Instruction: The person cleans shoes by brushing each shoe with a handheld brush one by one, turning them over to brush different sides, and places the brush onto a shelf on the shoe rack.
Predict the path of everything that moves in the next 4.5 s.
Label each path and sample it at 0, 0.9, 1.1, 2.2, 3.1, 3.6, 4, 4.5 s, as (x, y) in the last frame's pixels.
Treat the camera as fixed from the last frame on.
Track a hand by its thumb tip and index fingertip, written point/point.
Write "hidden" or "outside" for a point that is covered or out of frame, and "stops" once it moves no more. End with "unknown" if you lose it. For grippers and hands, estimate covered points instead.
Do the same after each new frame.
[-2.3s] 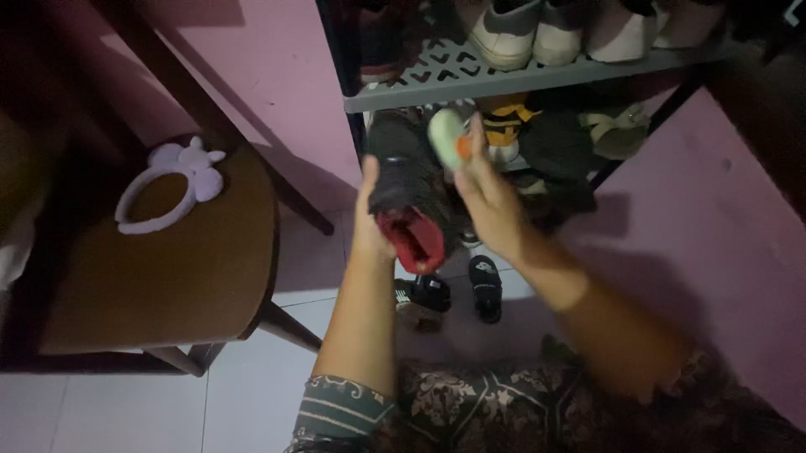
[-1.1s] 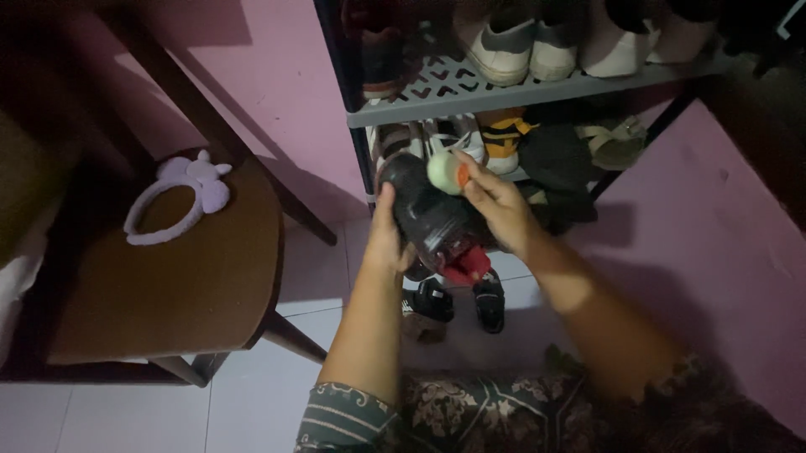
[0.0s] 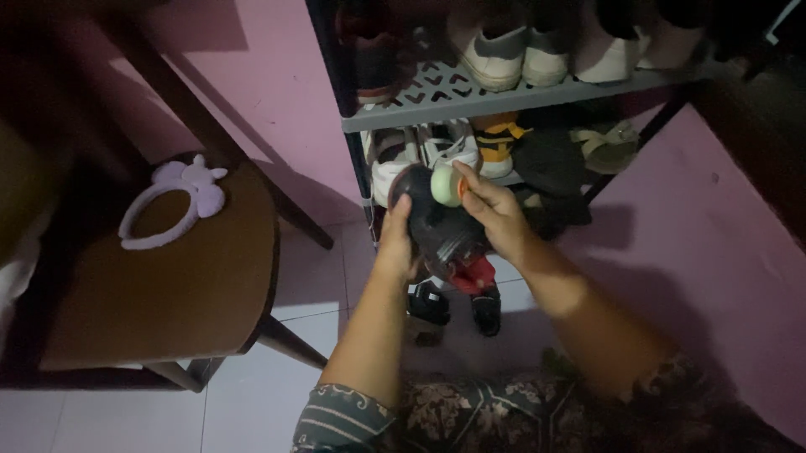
pale green shoe brush with orange spot: (450, 185) (462, 193) (455, 191) (461, 191) (462, 191) (465, 191) (458, 194) (441, 201)
right hand: (468, 198)/(457, 169) (474, 188)/(478, 141) (476, 189)/(472, 138) (476, 185)/(471, 146) (475, 186)/(481, 145) (478, 182)/(484, 147) (470, 189)/(481, 140) (458, 201)/(464, 145)

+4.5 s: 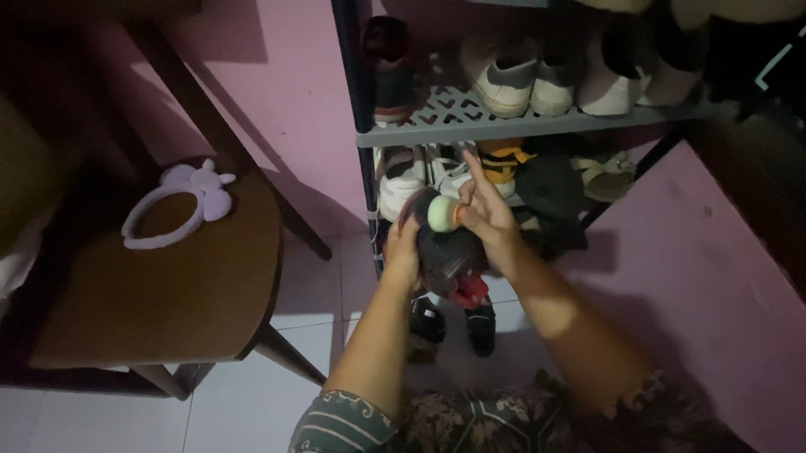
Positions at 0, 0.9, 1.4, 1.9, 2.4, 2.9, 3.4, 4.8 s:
pale green shoe brush with orange spot: (446, 214) (455, 215) (464, 213) (452, 211) (441, 222) (449, 224) (463, 215) (452, 219)
left hand: (419, 213)/(423, 191) (404, 213)/(413, 191) (404, 213)/(412, 196) (412, 212)/(421, 201) (407, 210)/(418, 196) (416, 214)/(423, 197) (403, 209)/(417, 197) (406, 208)/(418, 196)
right hand: (463, 215)/(470, 161) (469, 213)/(477, 166) (475, 208)/(486, 165) (470, 213)/(493, 159) (461, 223)/(485, 158) (467, 221)/(481, 163) (475, 209)/(495, 161) (467, 219)/(491, 157)

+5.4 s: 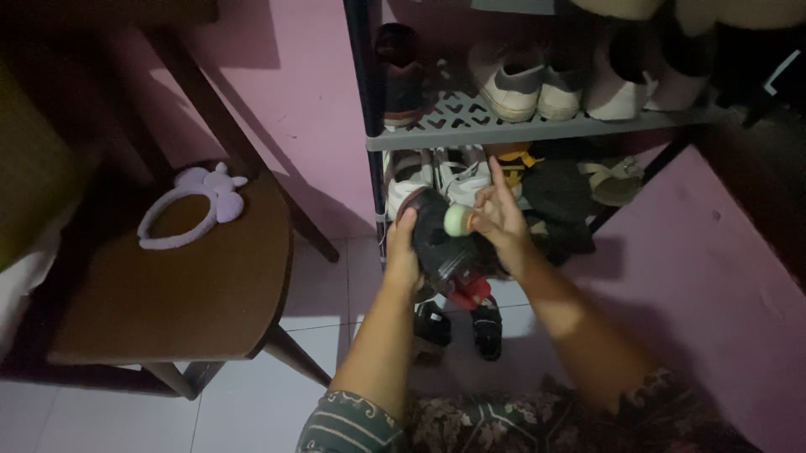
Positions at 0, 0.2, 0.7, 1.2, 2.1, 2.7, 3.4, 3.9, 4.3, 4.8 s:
pale green shoe brush with orange spot: (460, 221) (465, 219) (445, 231) (445, 224) (463, 223) (504, 263) (450, 84) (392, 117) (423, 167) (435, 266)
black shoe with red lining: (445, 253) (443, 253) (453, 261) (449, 255) (396, 227) (452, 173) (452, 52) (458, 71) stops
black shoe with red lining: (401, 78) (401, 78) (401, 78) (401, 78) (401, 78) (401, 78) (401, 78) (407, 70) (421, 92) (430, 181)
left hand: (410, 210)/(427, 197) (413, 212)/(423, 200) (420, 211)/(434, 204) (404, 208)/(430, 201) (326, 212)/(365, 190) (380, 190)/(411, 176) (368, 200)/(399, 185) (365, 203)/(393, 188) (374, 203)/(396, 191) (401, 210)/(416, 203)
right hand: (473, 221)/(494, 161) (479, 216)/(496, 166) (465, 229)/(479, 171) (462, 226)/(483, 168) (462, 262)/(458, 213) (457, 238)/(490, 223) (453, 105)/(475, 71) (418, 136)/(413, 73) (438, 171)/(445, 133) (434, 269)/(446, 239)

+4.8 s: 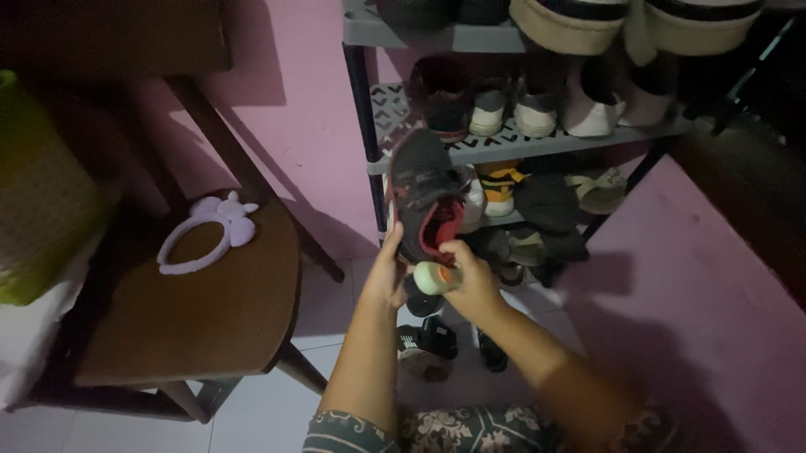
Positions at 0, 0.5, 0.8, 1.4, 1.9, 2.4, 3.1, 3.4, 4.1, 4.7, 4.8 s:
pale green shoe brush with orange spot: (433, 277) (490, 202) (471, 212) (464, 202) (433, 227) (418, 244) (463, 201) (454, 208) (432, 227) (447, 217) (463, 205)
black shoe with red lining: (426, 195) (438, 219) (425, 220) (419, 217) (435, 205) (434, 208) (425, 216) (422, 219) (434, 201) (424, 213) (431, 214)
left hand: (399, 224)/(413, 217) (407, 230)/(392, 216) (387, 225)/(401, 216) (392, 217)/(376, 210) (402, 221)/(391, 215) (379, 217)/(389, 212) (394, 217)/(386, 214) (390, 214)/(387, 213) (391, 217)/(386, 214) (385, 219)/(385, 217) (402, 216)/(394, 213)
right hand: (433, 280)/(443, 250) (481, 222)/(499, 197) (480, 225)/(483, 211) (463, 222)/(469, 193) (445, 242)/(445, 217) (433, 263)/(429, 242) (462, 221)/(468, 197) (456, 230)/(461, 205) (436, 245)/(443, 219) (450, 237)/(454, 221) (466, 223)/(470, 201)

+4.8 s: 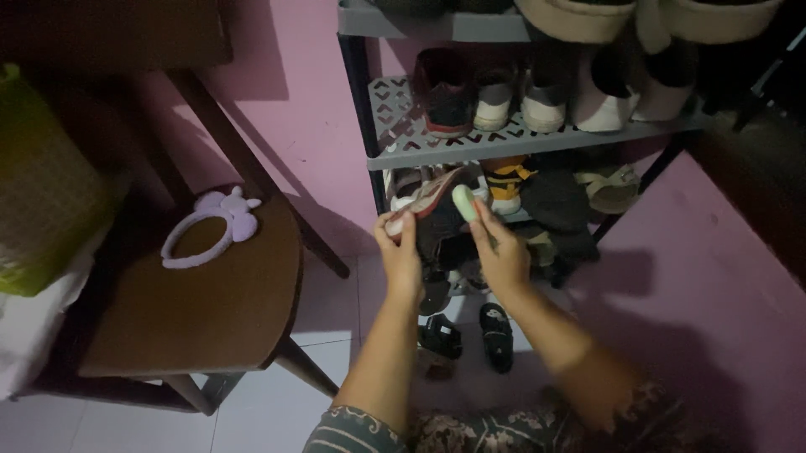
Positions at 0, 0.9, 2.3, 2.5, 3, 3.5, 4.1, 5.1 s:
pale green shoe brush with orange spot: (467, 205) (466, 200) (421, 238) (461, 203) (484, 191) (457, 202) (425, 229) (504, 189)
black shoe with red lining: (435, 214) (434, 216) (441, 206) (429, 217) (426, 213) (427, 215) (441, 199) (458, 237)
left hand: (405, 215)/(397, 211) (397, 214)/(391, 210) (386, 214)/(388, 210) (388, 215)/(388, 212) (375, 216)/(379, 214) (401, 215)/(389, 211) (390, 216)/(386, 214) (436, 245)/(446, 216)
right hand: (470, 223)/(475, 201) (466, 223)/(471, 214) (431, 254)/(437, 243) (461, 224)/(465, 200) (480, 212)/(488, 192) (456, 223)/(460, 200) (433, 250)/(438, 226) (499, 206)/(487, 208)

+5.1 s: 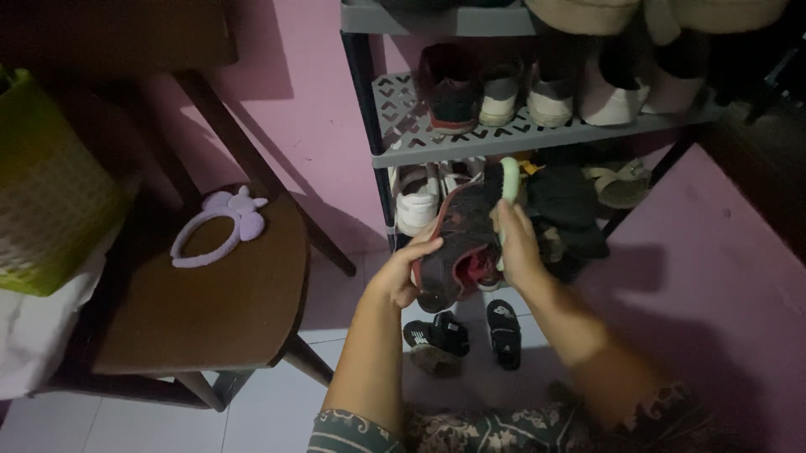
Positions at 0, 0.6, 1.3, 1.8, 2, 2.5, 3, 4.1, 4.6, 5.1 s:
pale green shoe brush with orange spot: (509, 186) (464, 201) (455, 226) (442, 239) (459, 220) (417, 222) (392, 221) (381, 230) (411, 198) (411, 207)
black shoe with red lining: (462, 234) (427, 227) (407, 221) (405, 233) (423, 234) (375, 225) (361, 234) (347, 235) (385, 244) (384, 242)
left hand: (440, 242)/(451, 213) (398, 209)/(433, 218) (369, 213)/(407, 210) (381, 224)/(400, 218) (401, 228)/(416, 225) (348, 221)/(366, 219) (330, 234)/(354, 231) (313, 226)/(344, 226) (354, 229)/(356, 215) (323, 219)/(374, 212)
right hand: (503, 203)/(492, 205) (469, 221)/(465, 204) (454, 265)/(474, 227) (450, 267)/(462, 227) (458, 256)/(468, 218) (415, 256)/(423, 216) (396, 255)/(399, 222) (393, 263)/(394, 228) (423, 228)/(422, 198) (423, 230)/(420, 193)

